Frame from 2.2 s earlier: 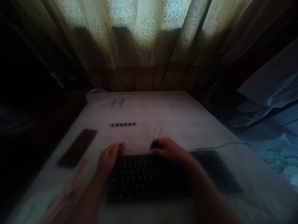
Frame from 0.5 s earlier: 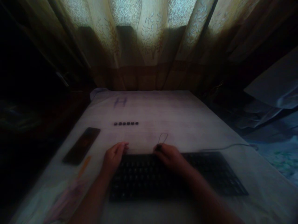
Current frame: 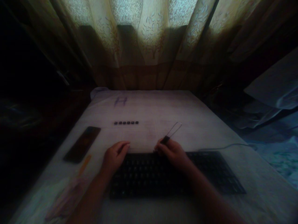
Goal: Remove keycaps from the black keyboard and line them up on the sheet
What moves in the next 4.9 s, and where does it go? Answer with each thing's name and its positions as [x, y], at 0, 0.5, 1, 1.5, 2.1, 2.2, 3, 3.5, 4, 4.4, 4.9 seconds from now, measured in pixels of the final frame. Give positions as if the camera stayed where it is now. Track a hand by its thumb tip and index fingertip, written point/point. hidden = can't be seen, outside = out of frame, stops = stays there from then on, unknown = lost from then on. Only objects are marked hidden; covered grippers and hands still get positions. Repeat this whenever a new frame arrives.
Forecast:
wire keycap puller: [166, 139] [158, 145] [158, 146] hidden hidden hidden hidden hidden hidden hidden hidden
black keycap: hidden hidden [145, 155] [141, 154] [136, 150] [137, 151] [146, 155] [151, 144] [147, 124] [142, 123] [141, 123]
left hand: [128, 145]/[130, 143] [147, 160]/[147, 153] [147, 158]/[148, 156] [141, 156]/[143, 153] [138, 153]/[138, 150] [138, 154]/[138, 151] [143, 158]/[146, 154] [117, 139]/[121, 141] [114, 138]/[118, 141] stops
right hand: [158, 144]/[157, 149] [150, 151]/[150, 155] [149, 151]/[148, 155] [150, 151]/[144, 150] [150, 160]/[146, 164] [151, 160]/[145, 163] [147, 158]/[142, 157] [156, 147]/[151, 145] [149, 126]/[146, 125] [143, 123]/[142, 122] [143, 123]/[141, 122]

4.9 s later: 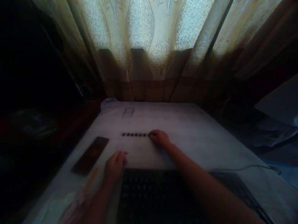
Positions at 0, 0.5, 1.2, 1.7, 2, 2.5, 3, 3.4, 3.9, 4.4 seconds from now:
wire keycap puller: hidden hidden hidden hidden [153, 189] [182, 152] [177, 158] [176, 162] [169, 163] [180, 162]
left hand: [124, 151]/[127, 155] [124, 151]/[127, 155] [124, 151]/[128, 154] [125, 152]/[127, 154] [125, 152]/[127, 154] [125, 152]/[128, 154] [126, 152]/[128, 154] [132, 158]/[134, 160] [133, 159]/[135, 161] [134, 159]/[134, 162]
right hand: [151, 135]/[149, 134] [151, 136]/[149, 134] [163, 180]/[153, 180] [161, 188]/[158, 192] [165, 187]/[162, 193] [177, 157]/[176, 160] [172, 163]/[171, 166] [171, 166]/[170, 170] [167, 167]/[165, 170] [173, 165]/[171, 168]

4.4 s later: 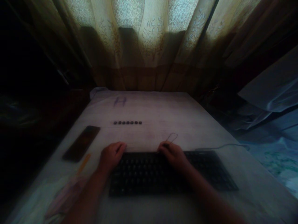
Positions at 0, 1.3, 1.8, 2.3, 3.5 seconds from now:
black keycap: hidden [142, 153] [140, 150] [140, 149] [144, 123]
left hand: [124, 145]/[125, 147] [140, 153]/[141, 152] [138, 151]/[140, 149] [138, 151]/[141, 148] [115, 139]/[119, 140]
right hand: [160, 147]/[159, 150] [152, 156]/[146, 153] [154, 162]/[147, 163] [142, 152]/[139, 151] [145, 123]/[144, 122]

